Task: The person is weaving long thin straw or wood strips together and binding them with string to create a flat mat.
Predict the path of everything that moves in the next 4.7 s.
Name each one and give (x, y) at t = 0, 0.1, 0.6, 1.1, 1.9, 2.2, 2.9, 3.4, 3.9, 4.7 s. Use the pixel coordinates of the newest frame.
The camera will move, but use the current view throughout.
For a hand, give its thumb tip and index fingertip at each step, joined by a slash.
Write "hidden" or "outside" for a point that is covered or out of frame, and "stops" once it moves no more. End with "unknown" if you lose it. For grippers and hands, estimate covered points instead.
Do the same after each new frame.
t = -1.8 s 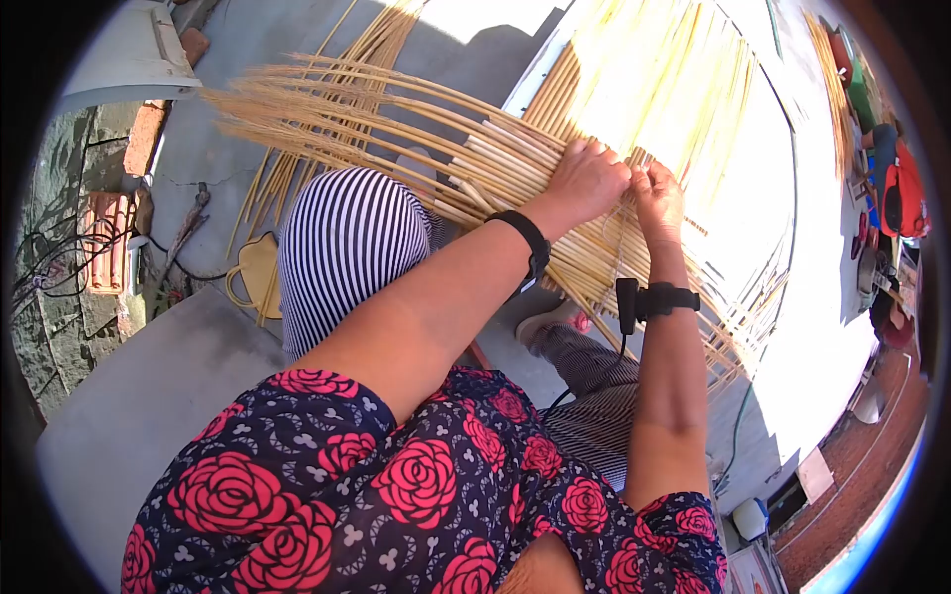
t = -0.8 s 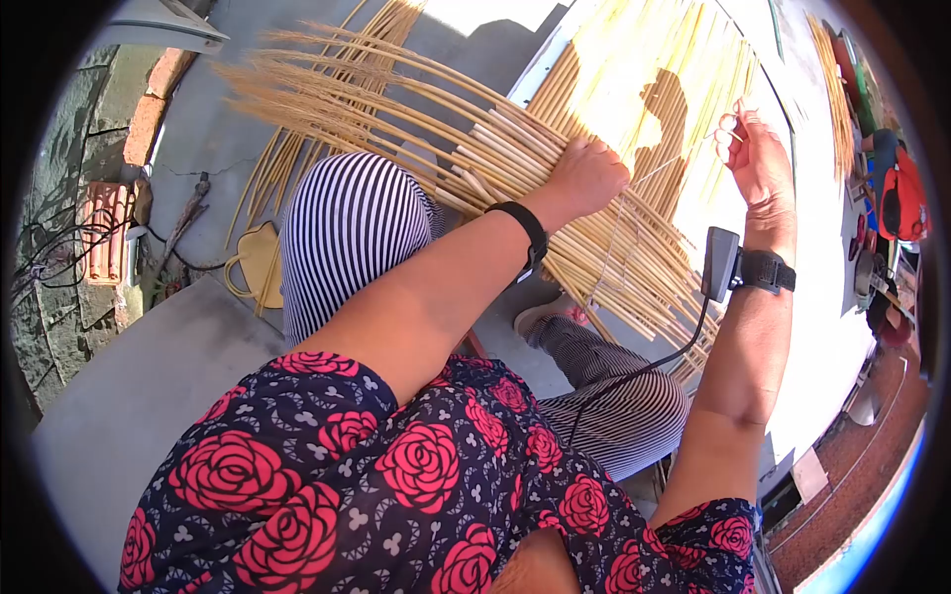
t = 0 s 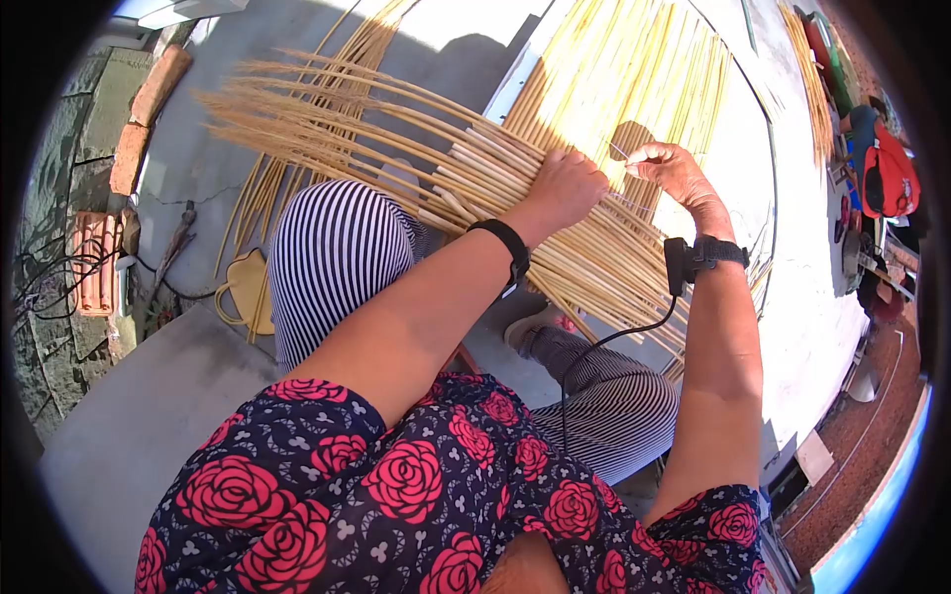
needle with white string: (623, 154) (621, 173) (617, 178) (669, 147) (656, 137) hidden hidden hidden hidden hidden
left hand: (599, 193)/(594, 192) (599, 193)/(593, 192) (601, 192)/(595, 194) (603, 192)/(602, 196) (600, 195)/(599, 195) (603, 197)/(600, 194) (602, 190)/(597, 189) (589, 166)/(595, 160) (205, 106)/(235, 32) (279, 243)/(278, 237)
right hand: (629, 166)/(626, 160) (627, 187)/(621, 179) (623, 180)/(621, 181) (679, 121)/(674, 121) (674, 108)/(669, 113) (670, 124)/(667, 129) (611, 208)/(611, 204) (603, 208)/(607, 201) stops

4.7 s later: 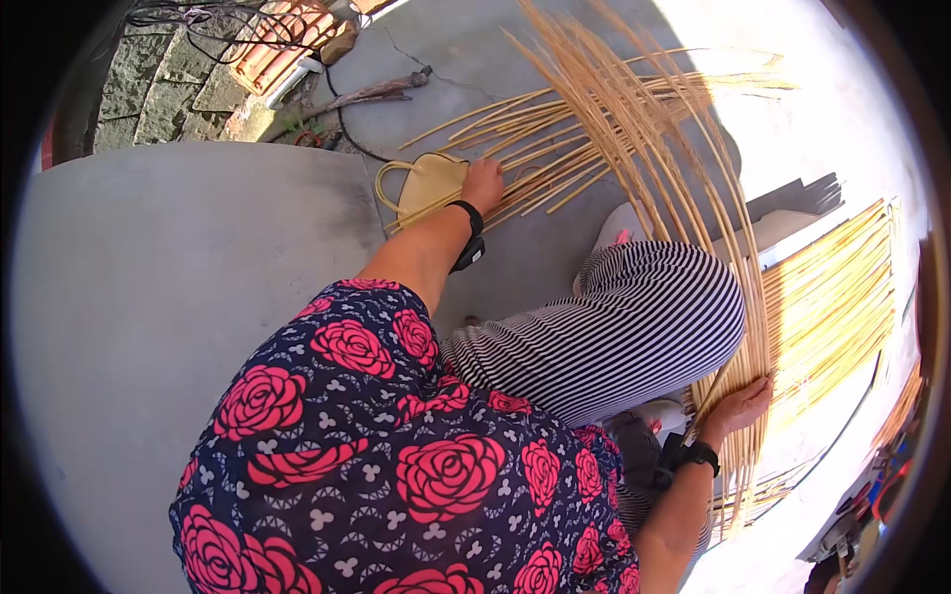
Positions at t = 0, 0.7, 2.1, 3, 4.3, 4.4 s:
small bunch of long straw stalks: hidden hidden hidden (566, 175) (568, 210) (557, 214)
left hand: (497, 178)/(499, 172) (571, 202)/(572, 193) (504, 212)/(506, 208) (527, 187)/(525, 182) (513, 236)/(506, 227) (502, 240)/(497, 231)

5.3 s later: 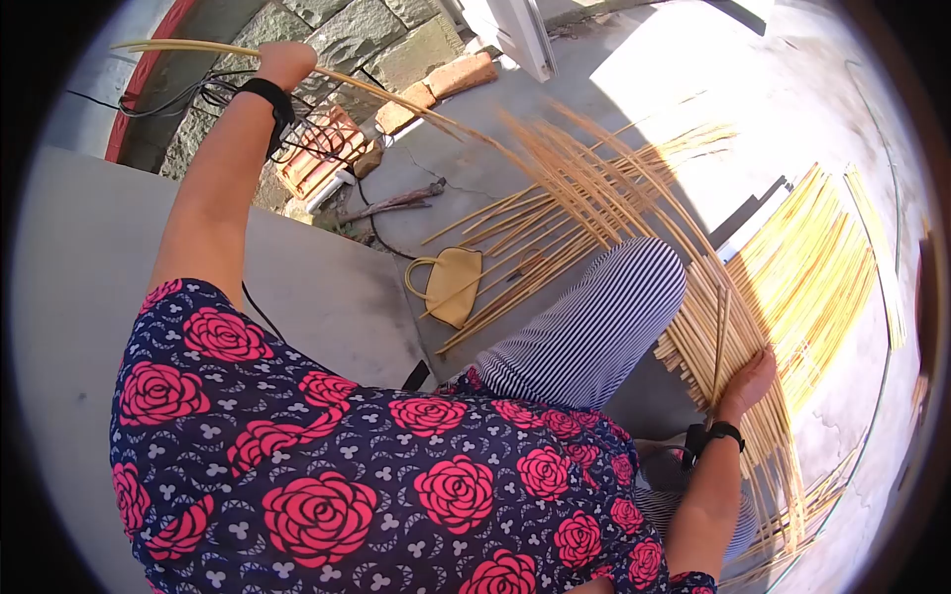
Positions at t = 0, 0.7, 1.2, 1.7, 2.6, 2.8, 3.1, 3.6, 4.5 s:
small bunch of long straw stalks: (357, 83) (335, 55) (251, 17) (416, 38) (456, 125) (366, 136) (447, 69) (720, 97) (788, 223)
left hand: (297, 63)/(297, 66) (263, 50)/(263, 49) (193, 35)/(194, 36) outside (528, 200)/(532, 195) (493, 189)/(502, 189) (482, 178)/(486, 186) (698, 149)/(681, 148) (815, 143)/(821, 138)

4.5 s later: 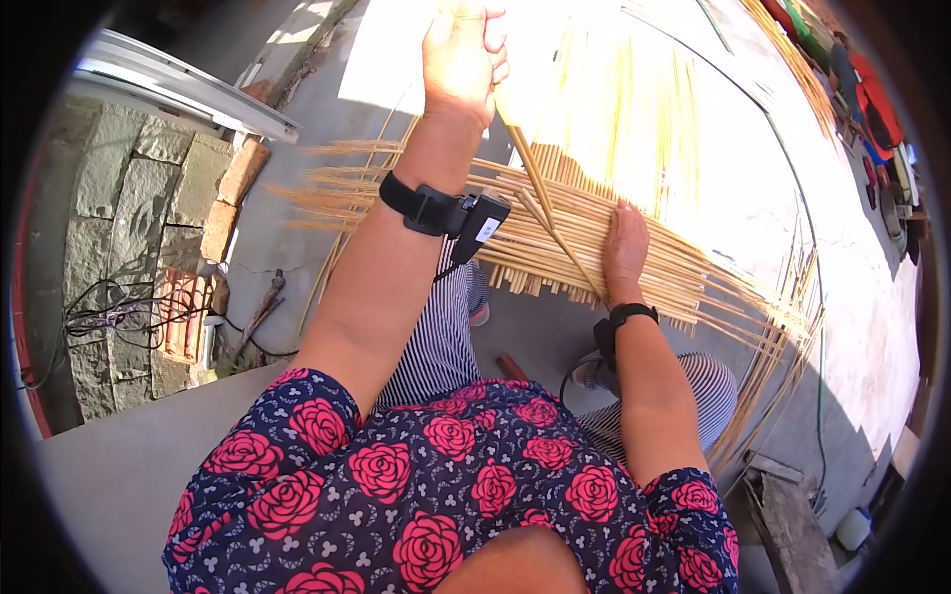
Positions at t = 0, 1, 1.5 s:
small bunch of long straw stalks: (501, 101) (583, 162) (604, 156)
left hand: (467, 12)/(481, 1) (593, 164)/(576, 161) (602, 166)/(592, 157)

